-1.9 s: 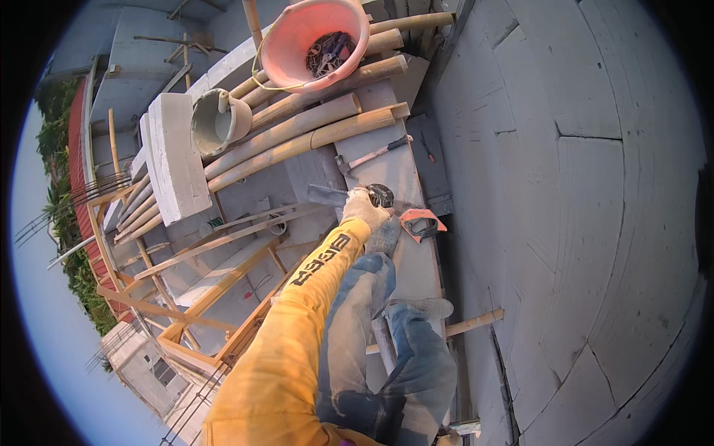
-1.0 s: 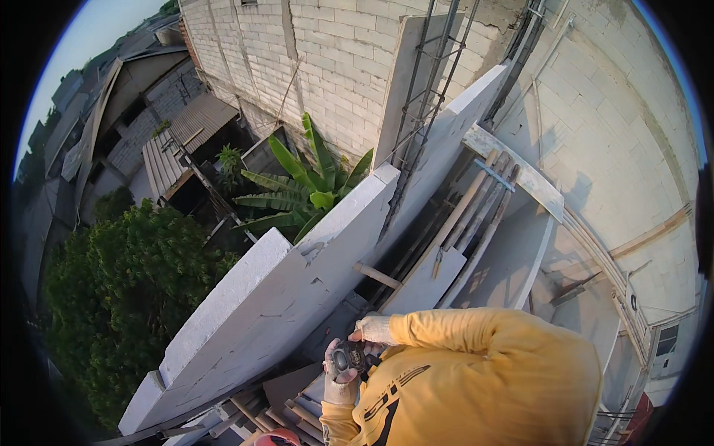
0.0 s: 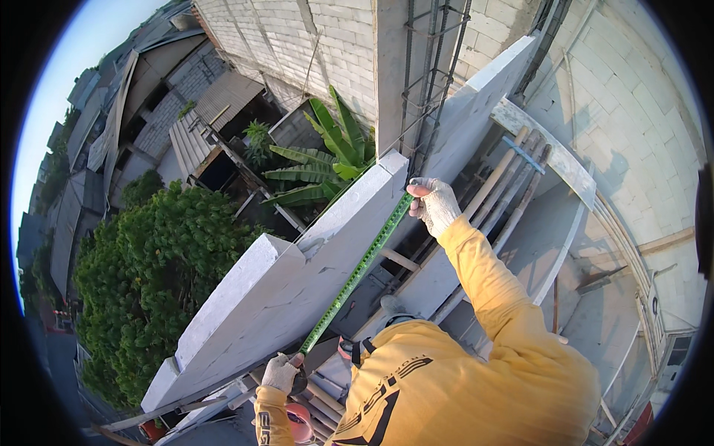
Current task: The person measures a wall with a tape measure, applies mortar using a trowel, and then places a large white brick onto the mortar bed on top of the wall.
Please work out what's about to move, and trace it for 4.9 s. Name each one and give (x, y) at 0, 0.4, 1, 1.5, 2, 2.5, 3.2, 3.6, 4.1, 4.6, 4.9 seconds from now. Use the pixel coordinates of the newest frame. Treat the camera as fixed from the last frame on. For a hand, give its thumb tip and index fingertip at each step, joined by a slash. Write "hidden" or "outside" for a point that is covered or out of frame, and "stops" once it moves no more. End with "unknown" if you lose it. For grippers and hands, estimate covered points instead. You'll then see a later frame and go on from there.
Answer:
black tape measure with green blade: (296, 379) (271, 346) (237, 351) (234, 331) (242, 328) (244, 328) (241, 330) (239, 336) (267, 340) (280, 324) (285, 320)
left hand: (301, 355)/(301, 367) (274, 322)/(270, 338) (232, 329)/(227, 341) (234, 303)/(224, 318) (238, 301)/(230, 315) (239, 302)/(231, 314) (240, 302)/(229, 314) (232, 314)/(223, 323) (266, 318)/(257, 327) (272, 303)/(265, 313) (275, 301)/(269, 309)
right hand: (411, 186)/(414, 184) (376, 186)/(378, 190) (387, 149)/(388, 154) (394, 132)/(394, 136) (395, 130)/(395, 134) (394, 129)/(397, 131) (392, 136)/(395, 138) (390, 138)/(389, 144) (392, 179)/(390, 178) (399, 168)/(397, 169) (402, 167)/(399, 167)

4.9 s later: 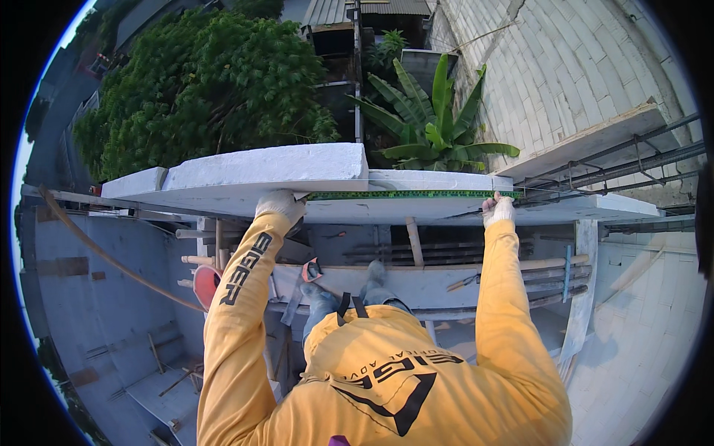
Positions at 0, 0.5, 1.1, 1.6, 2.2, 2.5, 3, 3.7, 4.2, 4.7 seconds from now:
black tape measure with green blade: (296, 221) (300, 219) (297, 221) (312, 233) (290, 368) (306, 405) (349, 387) (350, 371) (349, 326) (332, 306)
left hand: (304, 201)/(291, 201) (306, 199)/(293, 198) (306, 201)/(294, 201) (305, 226)/(298, 224) (281, 361)/(276, 365) (293, 390)/(296, 395) (331, 387)/(342, 384) (337, 385)/(349, 374) (344, 346)/(356, 334) (336, 326)/(341, 313)
right hand: (499, 195)/(497, 193) (501, 197)/(499, 195) (502, 198)/(498, 196) (504, 199)/(502, 197) (382, 240)/(385, 241) (299, 264)/(305, 263) (257, 256)/(262, 256) (229, 264)/(231, 267) (195, 281)/(198, 283) (201, 293)/(204, 291)

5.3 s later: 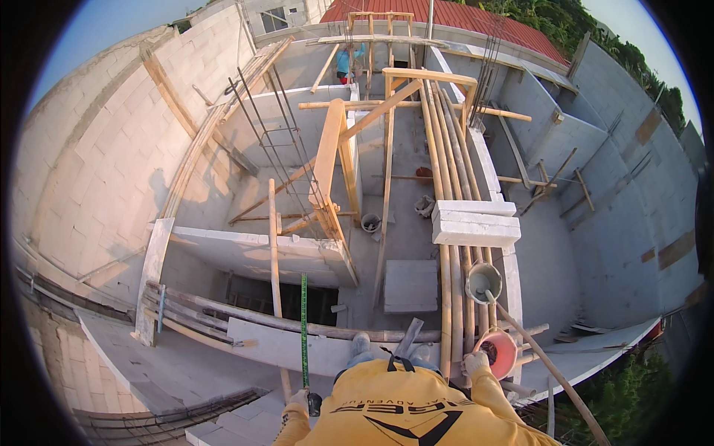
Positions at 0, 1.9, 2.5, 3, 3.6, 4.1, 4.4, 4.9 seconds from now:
black tape measure with green blade: (312, 404) (321, 373) (396, 337) (382, 341) (451, 361) (446, 342) (456, 333) (454, 331)
left hand: (310, 390)/(305, 384) (320, 354)/(322, 362) (392, 306)/(394, 318) (357, 342)/(360, 348) (353, 365)/(347, 370) (370, 371)/(359, 374) stops
right hand: (467, 356)/(464, 357) (466, 369)/(462, 369) (404, 335)/(399, 324) (383, 340)/(389, 341) (449, 362)/(449, 367) (443, 346)/(446, 349) (458, 337)/(458, 337) (468, 323)/(466, 328)

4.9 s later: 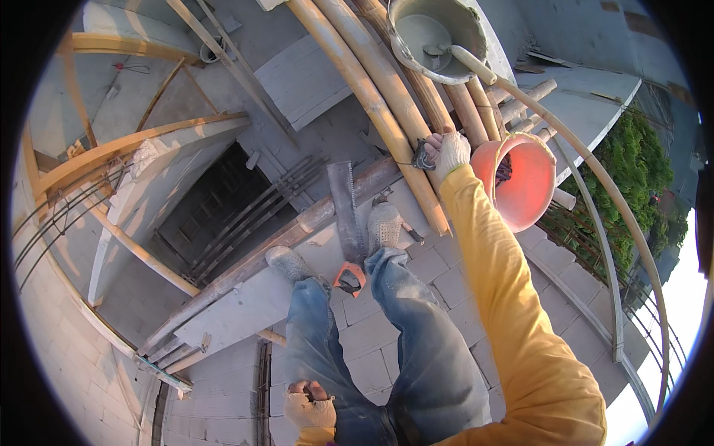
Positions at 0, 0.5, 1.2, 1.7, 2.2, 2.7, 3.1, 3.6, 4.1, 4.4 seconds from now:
grey mortar bucket: (436, 37) (434, 39) outside hidden outside outside outside outside outside outside
trowel with wooden handle: (457, 55) (457, 55) (457, 55) (457, 55) (175, 405) outside outside (186, 432) (194, 438) (199, 435)
left hand: (317, 382)/(308, 385) (319, 374)/(306, 374) outside outside outside outside outside outside outside outside
right hand: (444, 123)/(441, 128) (453, 84)/(448, 85) outside/(408, 440) outside outside outside outside outside outside outside

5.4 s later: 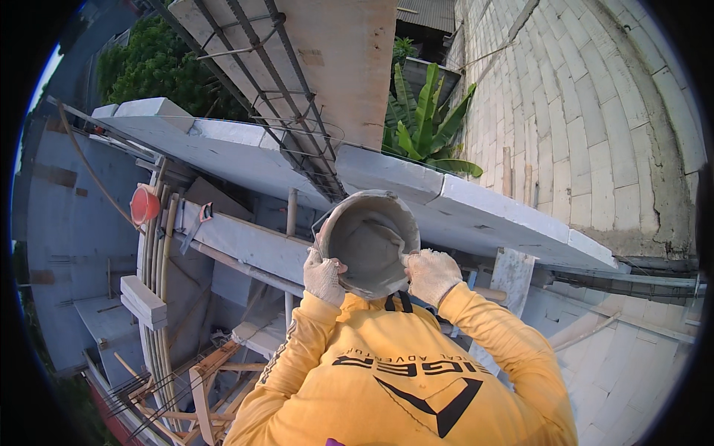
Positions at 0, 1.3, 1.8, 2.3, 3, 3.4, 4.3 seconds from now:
grey mortar bucket: (369, 242) (327, 300) (319, 300) (321, 297) (322, 293) stops
trowel with wooden handle: (399, 250) (347, 275) stops
left hand: (333, 258)/(327, 238) (299, 337)/(288, 314) (297, 336)/(283, 314) (296, 337)/(283, 313) (297, 331)/(285, 309) (296, 329)/(286, 307) (293, 323)/(286, 310)
right hand: (409, 277)/(416, 267) (363, 156)/(394, 141) (363, 154)/(390, 145) (366, 154)/(391, 145) (369, 155)/(387, 145) (368, 155)/(387, 148) (374, 154)/(383, 150)

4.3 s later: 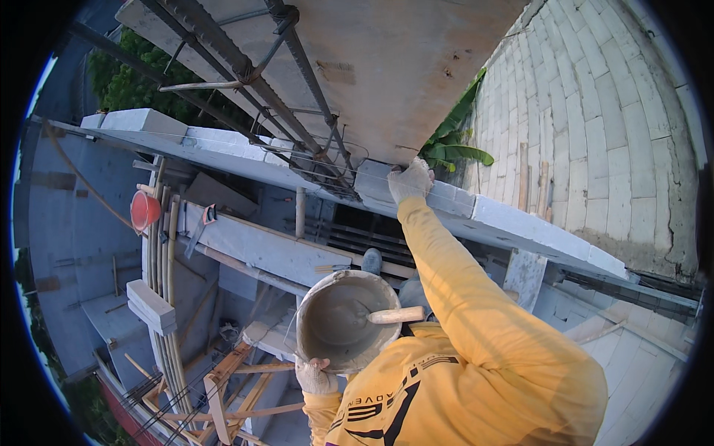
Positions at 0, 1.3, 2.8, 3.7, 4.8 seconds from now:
grey mortar bucket: (348, 321) (352, 316) (385, 278) (384, 272) (354, 308)
trowel with wooden handle: (379, 317) (379, 317) (426, 271) (421, 282) (391, 310)
left hand: (317, 357)/(308, 343) (327, 354)/(312, 333) (353, 302)/(342, 284) (356, 301)/(342, 285) (335, 342)/(319, 321)
right hand: (398, 167)/(408, 161) (400, 171)/(416, 157) (441, 287)/(440, 276) (443, 303)/(448, 292) (295, 203)/(294, 151)

